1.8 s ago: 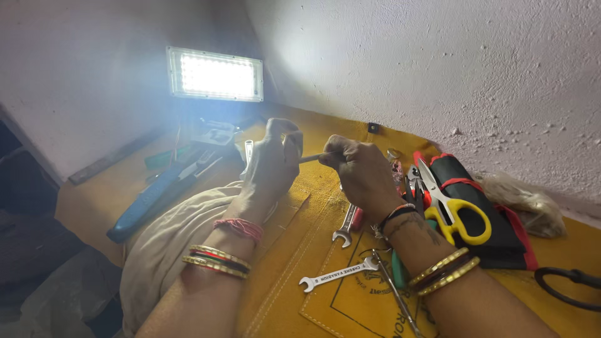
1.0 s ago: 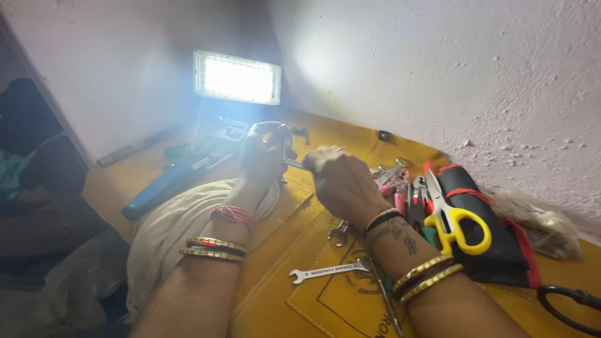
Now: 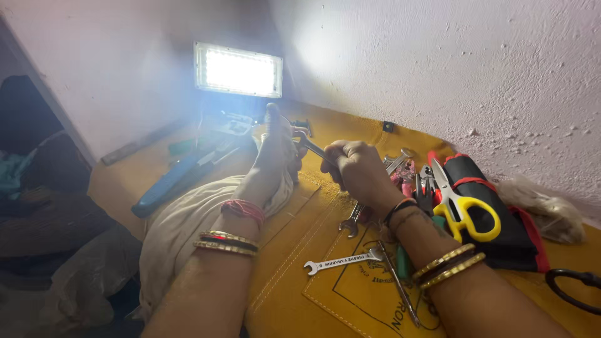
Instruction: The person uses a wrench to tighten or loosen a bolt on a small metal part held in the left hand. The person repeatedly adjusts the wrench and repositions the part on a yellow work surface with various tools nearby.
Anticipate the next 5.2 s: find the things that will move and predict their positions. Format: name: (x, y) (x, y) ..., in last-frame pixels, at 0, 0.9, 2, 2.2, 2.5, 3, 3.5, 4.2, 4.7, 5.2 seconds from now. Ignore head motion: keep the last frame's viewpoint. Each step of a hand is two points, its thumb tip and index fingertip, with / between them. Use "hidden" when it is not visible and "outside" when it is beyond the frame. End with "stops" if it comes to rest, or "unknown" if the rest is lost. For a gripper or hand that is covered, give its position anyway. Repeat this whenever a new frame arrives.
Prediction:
larger silver open-end wrench: (317, 150) (327, 144) (311, 146) (319, 143) (330, 148) (340, 148) (339, 144) (304, 159) (304, 144) (317, 156)
left hand: (272, 112)/(301, 133) (305, 141)/(308, 129) (294, 135)/(277, 121) (291, 138)/(271, 122) (318, 147)/(323, 140) (337, 151)/(330, 132) (311, 134)/(307, 129) (275, 124)/(266, 123) (284, 130)/(277, 122) (309, 140)/(315, 128)
right hand: (332, 149)/(328, 171) (343, 138)/(347, 148) (320, 159)/(330, 160) (332, 147)/(344, 146) (334, 148)/(333, 148) (348, 145)/(347, 142) (369, 128)/(369, 128) (326, 175)/(327, 170) (329, 153)/(330, 154) (325, 154)/(331, 162)

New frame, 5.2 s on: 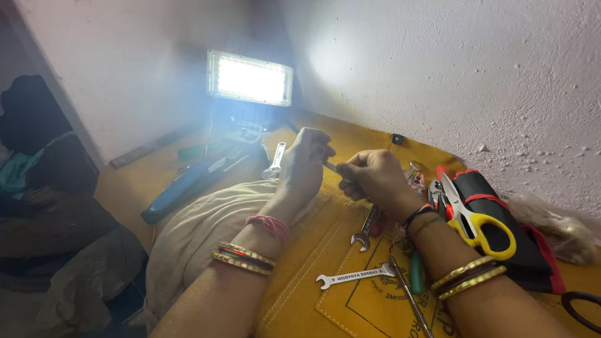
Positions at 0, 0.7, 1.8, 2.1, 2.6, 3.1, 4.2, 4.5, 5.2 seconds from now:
larger silver open-end wrench: (331, 166) (336, 170) (348, 161) (354, 160) (345, 141) (270, 144) (280, 150) stops
left hand: (323, 150)/(330, 138) (329, 145)/(328, 134) (325, 149)/(324, 143) (333, 154)/(343, 146) (340, 147)/(327, 124) (286, 158)/(281, 149) (301, 157)/(290, 161) (322, 162)/(307, 172) (325, 154)/(318, 165)
right hand: (339, 165)/(344, 174) (355, 166)/(345, 168) (365, 139)/(358, 152) (377, 135)/(364, 147) (386, 139)/(372, 137) (367, 157)/(367, 151) (365, 205)/(360, 195) (371, 176)/(364, 178) (371, 168)/(361, 163)

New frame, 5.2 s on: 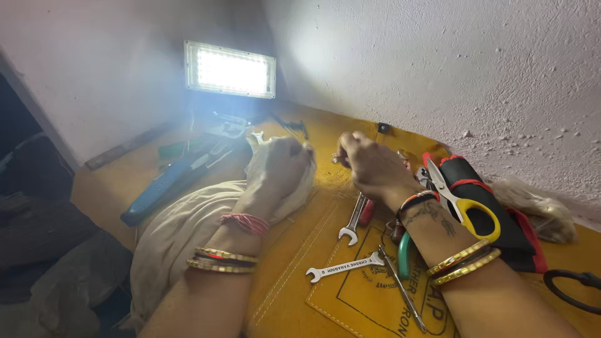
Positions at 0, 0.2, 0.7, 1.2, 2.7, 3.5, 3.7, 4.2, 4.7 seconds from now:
small slim silver wrench: hidden (321, 156) (337, 150) (332, 160) (337, 154) (346, 164) (344, 160) stops
left hand: (308, 147)/(301, 158) (314, 149)/(308, 143) (332, 154)/(329, 159) (341, 157)/(321, 137) (338, 156)/(318, 136) (339, 160)/(324, 147) (341, 153)/(327, 142) (344, 156)/(326, 147) (338, 169)/(334, 155)
right hand: (354, 159)/(344, 155) (325, 166)/(316, 158) (343, 154)/(343, 154) (338, 151)/(334, 155) (346, 145)/(342, 158) (354, 143)/(346, 153) (358, 148)/(344, 153) (349, 142)/(341, 153) (350, 142)/(345, 149)

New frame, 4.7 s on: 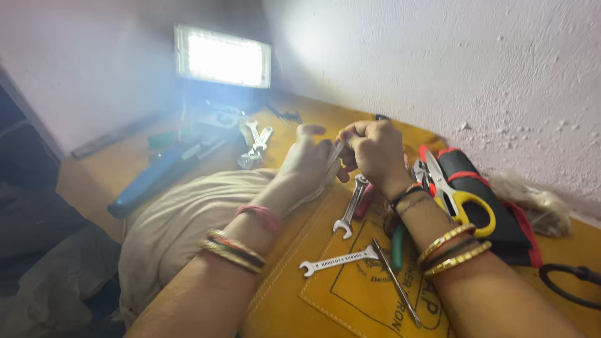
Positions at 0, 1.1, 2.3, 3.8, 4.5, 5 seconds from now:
small slim silver wrench: (336, 153) (338, 143) (335, 155) (324, 161) (323, 161) (334, 162)
left hand: (333, 159)/(330, 145) (336, 149)/(334, 172) (313, 147)/(323, 144) (298, 135)/(300, 117) (303, 138)/(304, 115) (322, 153)/(322, 130)
right hand: (346, 132)/(340, 139) (357, 132)/(339, 133) (353, 146)/(349, 141) (338, 168)/(337, 166) (337, 168)/(338, 165) (338, 163)/(338, 161)

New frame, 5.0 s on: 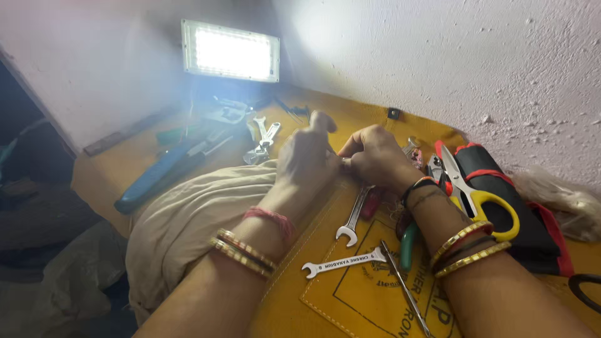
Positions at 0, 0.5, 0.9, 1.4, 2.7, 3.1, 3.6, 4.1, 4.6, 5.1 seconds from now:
small slim silver wrench: (339, 160) (330, 153) (337, 149) (331, 133) (320, 139) (342, 124) (326, 138) (311, 150) (336, 143) (339, 139)
left hand: (326, 150)/(326, 126) (304, 133)/(305, 115) (321, 141)/(328, 136) (324, 138)/(319, 119) (311, 128)/(299, 111) (326, 129)/(316, 121) (313, 115)/(308, 115) (300, 119)/(302, 118) (316, 142)/(321, 154) (327, 147)/(329, 157)
right hand: (344, 161)/(344, 158) (349, 159)/(348, 155) (356, 152)/(356, 148) (352, 127)/(348, 125) (334, 137)/(327, 133) (332, 133)/(331, 129) (320, 152)/(319, 153) (318, 154)/(320, 156) (350, 136)/(349, 139) (356, 133)/(357, 133)

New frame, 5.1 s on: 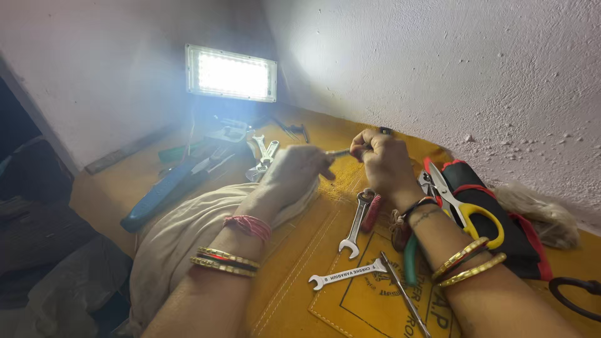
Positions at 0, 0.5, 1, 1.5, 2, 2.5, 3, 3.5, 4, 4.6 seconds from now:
small slim silver wrench: (339, 153) (347, 153) (339, 151) (333, 155) (329, 144) (315, 154) (315, 150) (319, 149) (343, 141) (329, 153)
left hand: (328, 161)/(329, 170) (329, 174)/(331, 173) (324, 161)/(321, 163) (319, 162)/(318, 150) (294, 128)/(298, 124) (304, 149)/(275, 135) (303, 148)/(282, 132) (303, 146)/(295, 152) (312, 136)/(301, 124) (314, 145)/(298, 129)
right hand: (355, 148)/(356, 148) (365, 138)/(350, 137) (353, 143)/(352, 147) (345, 148)/(343, 155) (352, 146)/(347, 161) (327, 161)/(335, 160) (342, 169)/(335, 160) (344, 155)/(337, 148) (365, 147)/(357, 149) (346, 154)/(342, 160)

